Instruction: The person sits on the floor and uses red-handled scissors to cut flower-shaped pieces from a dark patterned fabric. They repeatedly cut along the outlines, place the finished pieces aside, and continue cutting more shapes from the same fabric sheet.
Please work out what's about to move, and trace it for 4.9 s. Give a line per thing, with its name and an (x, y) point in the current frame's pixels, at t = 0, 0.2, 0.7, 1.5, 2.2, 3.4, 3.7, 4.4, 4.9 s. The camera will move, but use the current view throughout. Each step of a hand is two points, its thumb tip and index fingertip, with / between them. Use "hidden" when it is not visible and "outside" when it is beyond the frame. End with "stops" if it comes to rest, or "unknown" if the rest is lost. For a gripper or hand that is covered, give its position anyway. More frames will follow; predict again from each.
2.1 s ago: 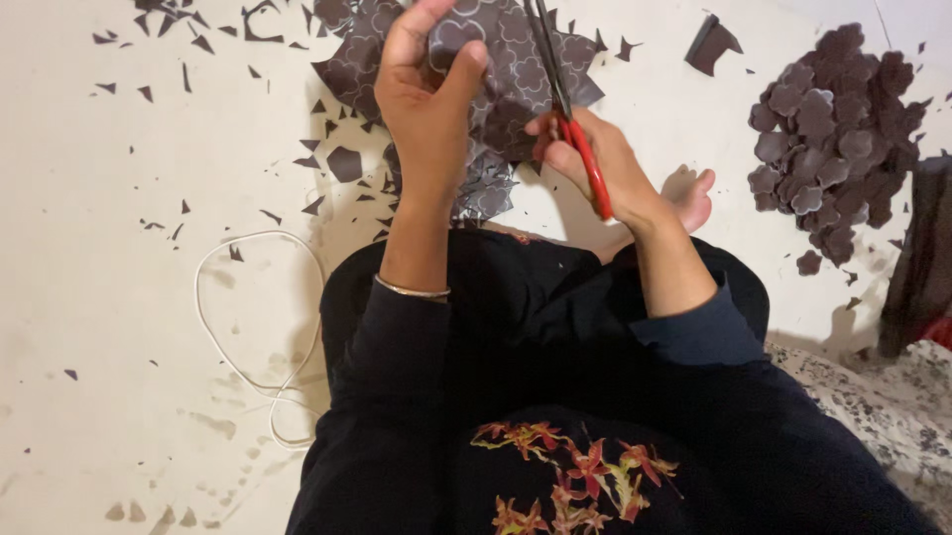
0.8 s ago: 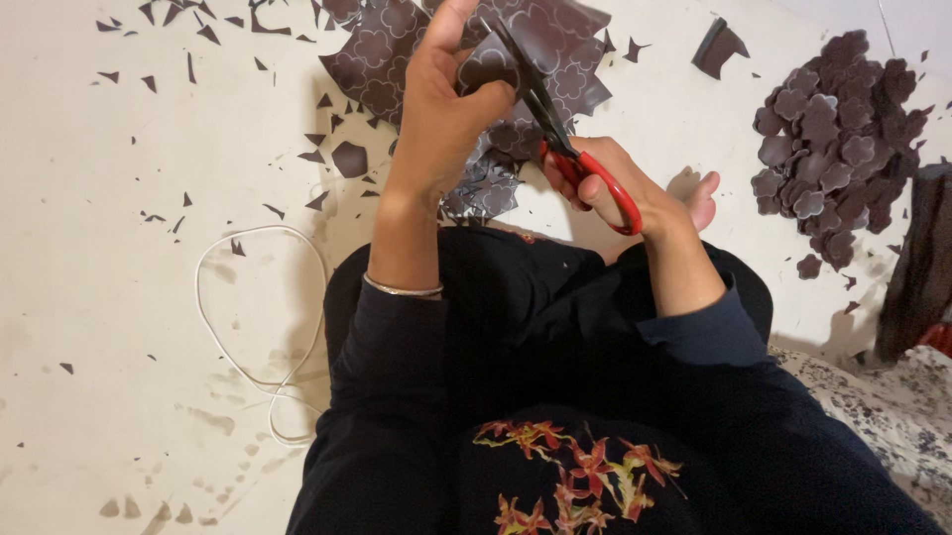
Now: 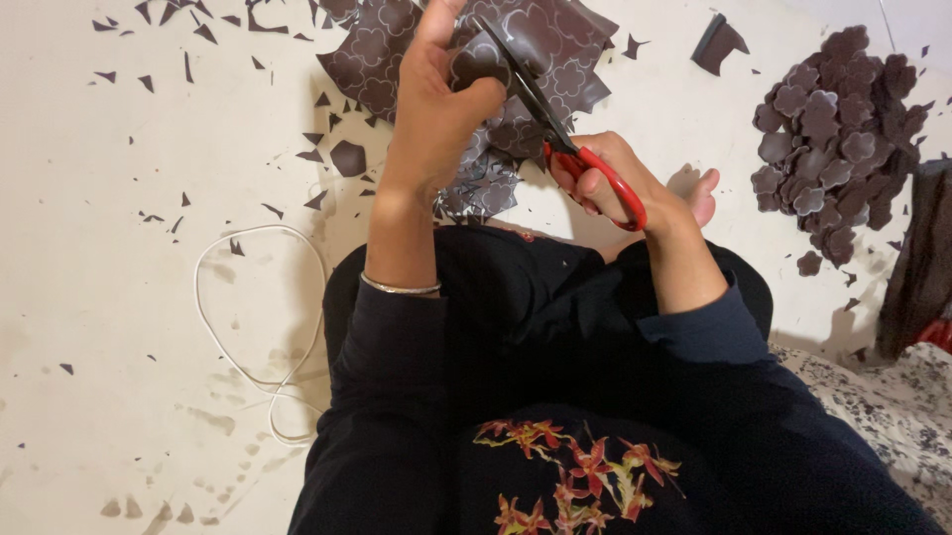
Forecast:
red-handled scissors: (559, 137) (558, 135) (564, 138) (600, 116) (588, 136) (621, 109) (644, 103) (579, 134) (579, 136)
small dark fabric flower piece: (479, 59) (474, 56) (473, 57) (521, 80) (540, 89) (565, 109) (584, 117) (539, 75) (543, 73)
left hand: (505, 75)/outside (486, 90)/outside (490, 81)/outside (535, 76)/(527, 43) (550, 85)/(525, 45) (565, 108)/(553, 71) (580, 122)/(582, 98) (540, 87)/(526, 74) (545, 88)/(530, 75)
right hand: (597, 182)/(582, 190) (591, 181)/(582, 191) (600, 179)/(588, 200) (607, 144)/(573, 151) (600, 176)/(564, 159) (587, 137)/(586, 137) (601, 125)/(602, 128) (578, 159)/(553, 154) (584, 168)/(548, 158)

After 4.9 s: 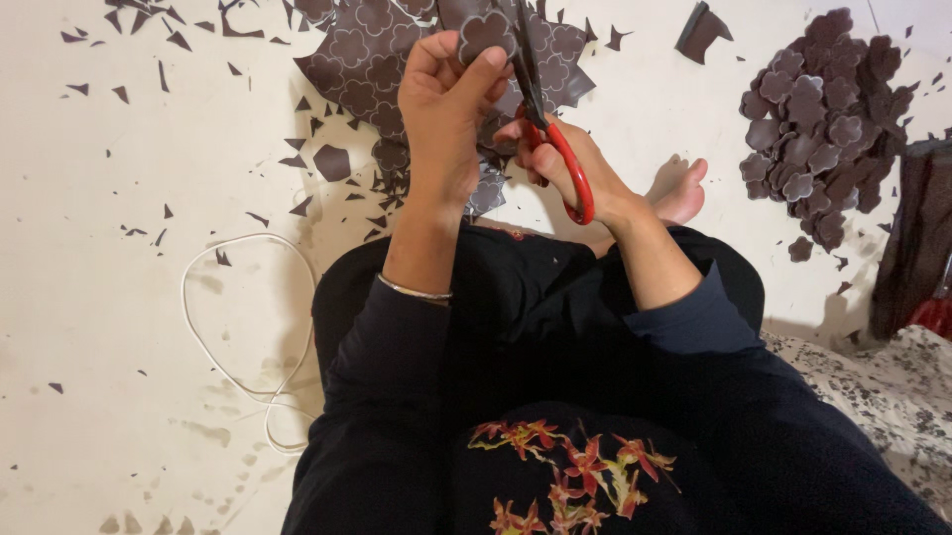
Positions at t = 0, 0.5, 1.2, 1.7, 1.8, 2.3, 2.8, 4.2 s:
red-handled scissors: (537, 114) (538, 114) (545, 116) (556, 103) (556, 111) (546, 120) (544, 122) (559, 127)
left hand: (491, 56)/(472, 43) (491, 56)/(473, 41) (495, 52)/(477, 35) (482, 54)/(477, 47) (480, 53)/(477, 51) (492, 61)/(477, 38) (499, 62)/(492, 49) (496, 66)/(496, 54)
right hand: (543, 151)/(506, 144) (574, 149)/(519, 168) (579, 144)/(539, 178) (569, 129)/(528, 155) (562, 136)/(521, 138) (545, 141)/(516, 150) (552, 154)/(522, 155) (584, 151)/(558, 180)

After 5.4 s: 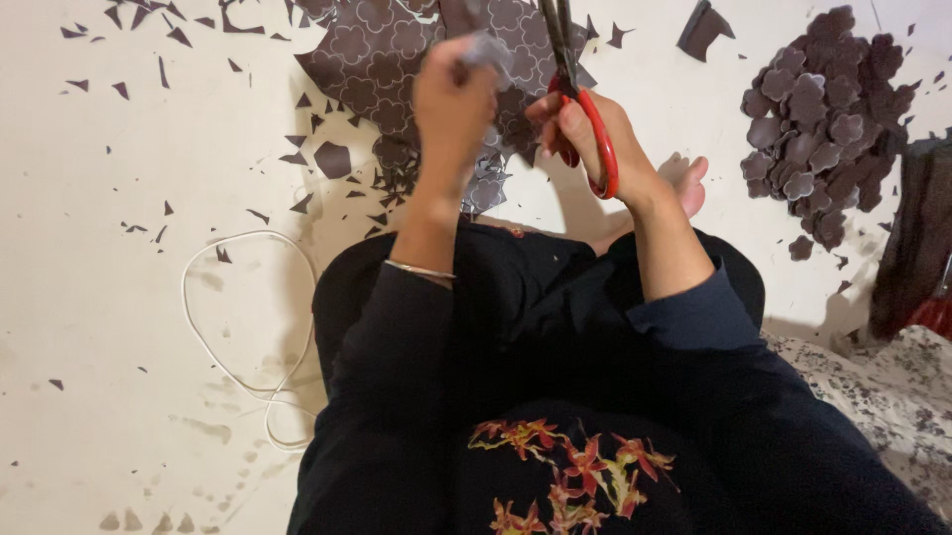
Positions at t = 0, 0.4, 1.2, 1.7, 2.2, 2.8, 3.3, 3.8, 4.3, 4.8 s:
red-handled scissors: (570, 86) (589, 68) (580, 62) (594, 44) (603, 50) (637, 57) (621, 60) (596, 59) (596, 55) (683, 45)
long dark patterned fabric strip: (464, 15) (464, 15) (464, 15) (459, 6) (507, 105) (537, 95) (529, 100) (525, 130) (531, 148) (531, 148)
dark fabric piece with flower outlines: hidden hidden hidden hidden hidden hidden hidden (461, 94) (518, 90) (558, 18)
left hand: (490, 64)/(488, 51) (471, 47)/(443, 9) (468, 103)/(461, 55) (488, 63)/(478, 33) (488, 66)/(498, 88) (482, 110)/(457, 49) (444, 99)/(433, 66) (452, 95)/(448, 77) (516, 122)/(520, 39) (525, 67)/(534, 52)
right hand: (566, 104)/(536, 115) (600, 78)/(546, 97) (587, 75)/(541, 96) (599, 56)/(550, 71) (572, 58)/(536, 79) (570, 82)/(589, 70) (563, 88)/(572, 70) (538, 90)/(549, 75) (541, 98)/(556, 83) (617, 47)/(633, 50)

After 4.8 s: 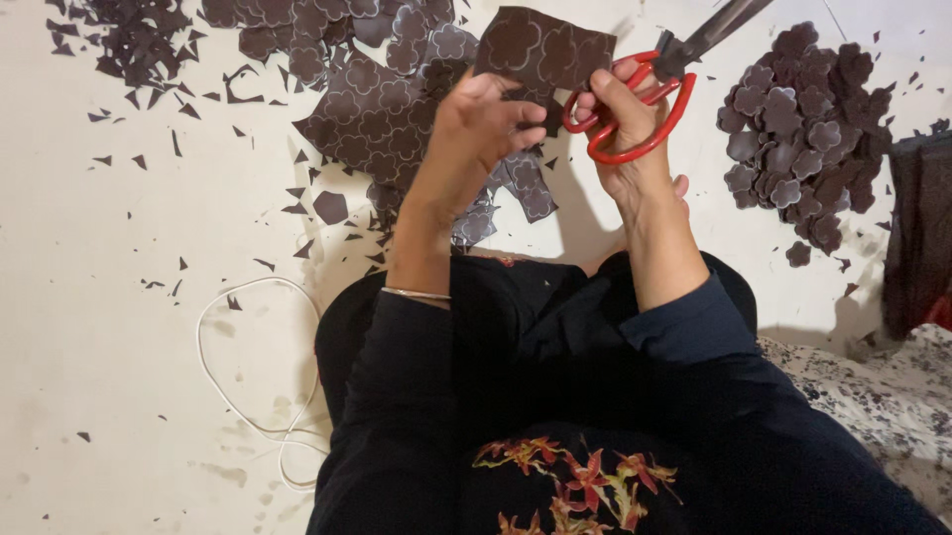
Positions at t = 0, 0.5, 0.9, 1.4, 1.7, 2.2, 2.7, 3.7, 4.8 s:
red-handled scissors: (668, 65) (588, 83) (521, 142) (530, 135) (530, 133) (532, 134) (532, 132) (610, 78) (524, 139)
dark fabric piece with flower outlines: (544, 53) (454, 66) (421, 57) (473, 61) (473, 59) (468, 61) (454, 65) (506, 77) (453, 62)
left hand: (517, 101)/(524, 86) (467, 74)/(473, 76) (433, 64)/(442, 58) (493, 76)/(500, 88) (496, 74)/(499, 77) (492, 77)/(496, 78) (490, 74)/(493, 76) (546, 106)/(542, 106) (468, 68)/(457, 51)
right hand: (604, 74)/(620, 75) (558, 101)/(549, 111) (512, 171)/(502, 166) (522, 159)/(508, 164) (542, 155)/(521, 178) (557, 154)/(540, 186) (552, 146)/(545, 187) (568, 103)/(567, 122) (526, 166)/(508, 171)

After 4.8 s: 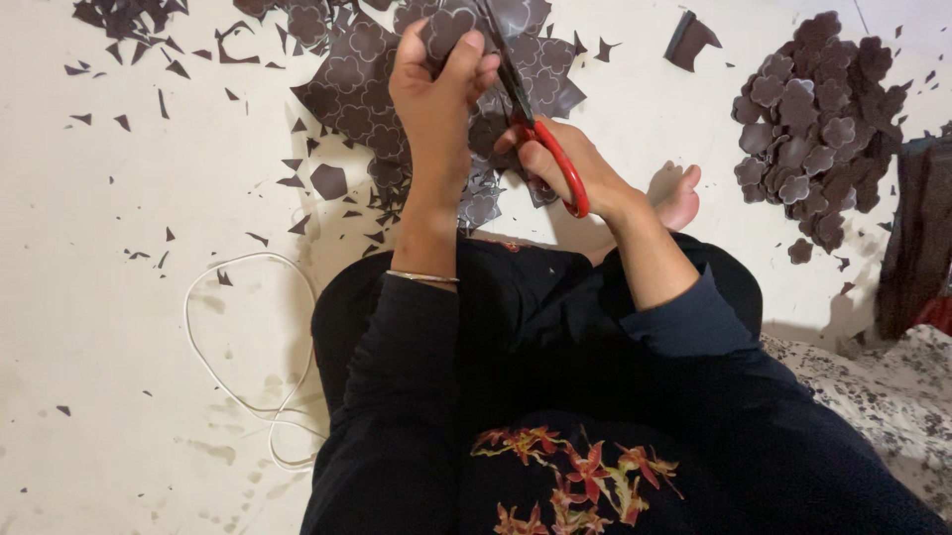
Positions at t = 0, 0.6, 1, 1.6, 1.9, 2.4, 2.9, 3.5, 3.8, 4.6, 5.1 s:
red-handled scissors: (524, 119) (532, 118) (533, 117) (533, 116) (534, 118) (538, 116) (545, 111) (547, 114) (547, 115) (560, 124) (558, 128)
dark fabric piece with flower outlines: (454, 33) (464, 32) (464, 31) (455, 30) (462, 38) (473, 47) (484, 53) (492, 59) (492, 61) (490, 65) (485, 68)
left hand: (469, 40)/(459, 21) (483, 41)/(461, 5) (482, 38)/(461, 5) (475, 39)/(455, 9) (482, 47)/(470, 24) (492, 54)/(484, 34) (493, 60)/(494, 70) (500, 63)/(498, 81) (503, 61)/(501, 80) (502, 68)/(498, 84) (499, 70)/(490, 88)
right hand: (525, 147)/(505, 152) (548, 141)/(538, 164) (549, 139)/(544, 166) (539, 128)/(547, 177) (572, 131)/(525, 176) (574, 120)/(551, 177) (560, 143)/(523, 145) (568, 159)/(521, 148) (576, 156)/(532, 162) (597, 161)/(555, 176) (593, 158)/(580, 182)

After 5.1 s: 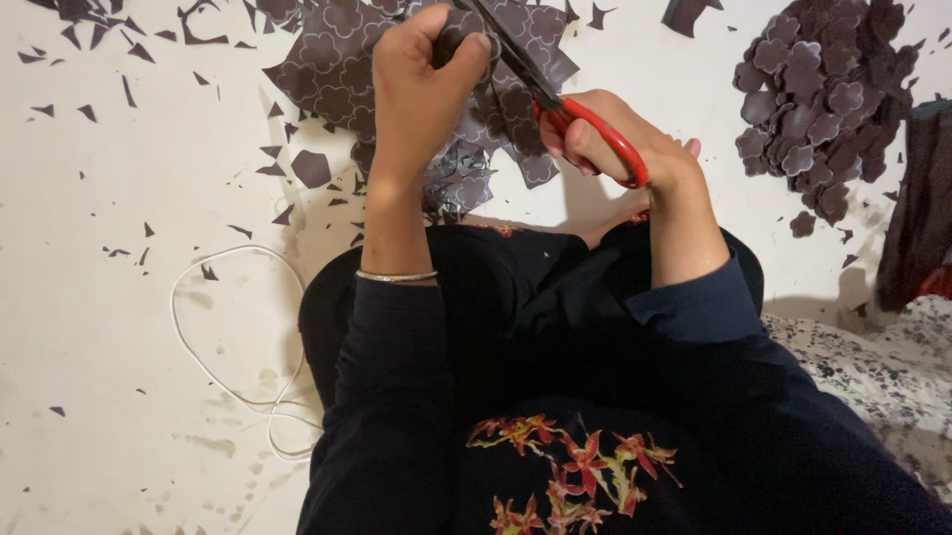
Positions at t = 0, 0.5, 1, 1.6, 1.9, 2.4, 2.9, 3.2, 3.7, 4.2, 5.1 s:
red-handled scissors: (547, 100) (558, 58) (598, 28) (573, 51) (557, 63) (542, 77) (540, 77) (537, 83) (525, 84) (533, 81) (538, 83)
dark fabric piece with flower outlines: (466, 36) (485, 52) (528, 80) (492, 28) (481, 14) (484, 14) (481, 13) (471, 17) (465, 14) (453, 3) (466, 5)
left hand: (481, 37)/(473, 58) (493, 57)/(494, 55) (522, 86)/(518, 73) (499, 27)/(501, 7) (497, 18)/outside (499, 18)/outside (493, 17)/outside (489, 15)/outside (481, 12)/outside (469, 1)/outside outside
right hand: (585, 132)/(574, 159) (545, 76)/(538, 110) (548, 71)/(559, 77) (565, 75)/(549, 96) (553, 101)/(539, 99) (565, 117)/(538, 129) (529, 122)/(525, 112) (518, 137)/(517, 118) (523, 130)/(512, 112) (536, 114)/(530, 112) (551, 114)/(537, 119)

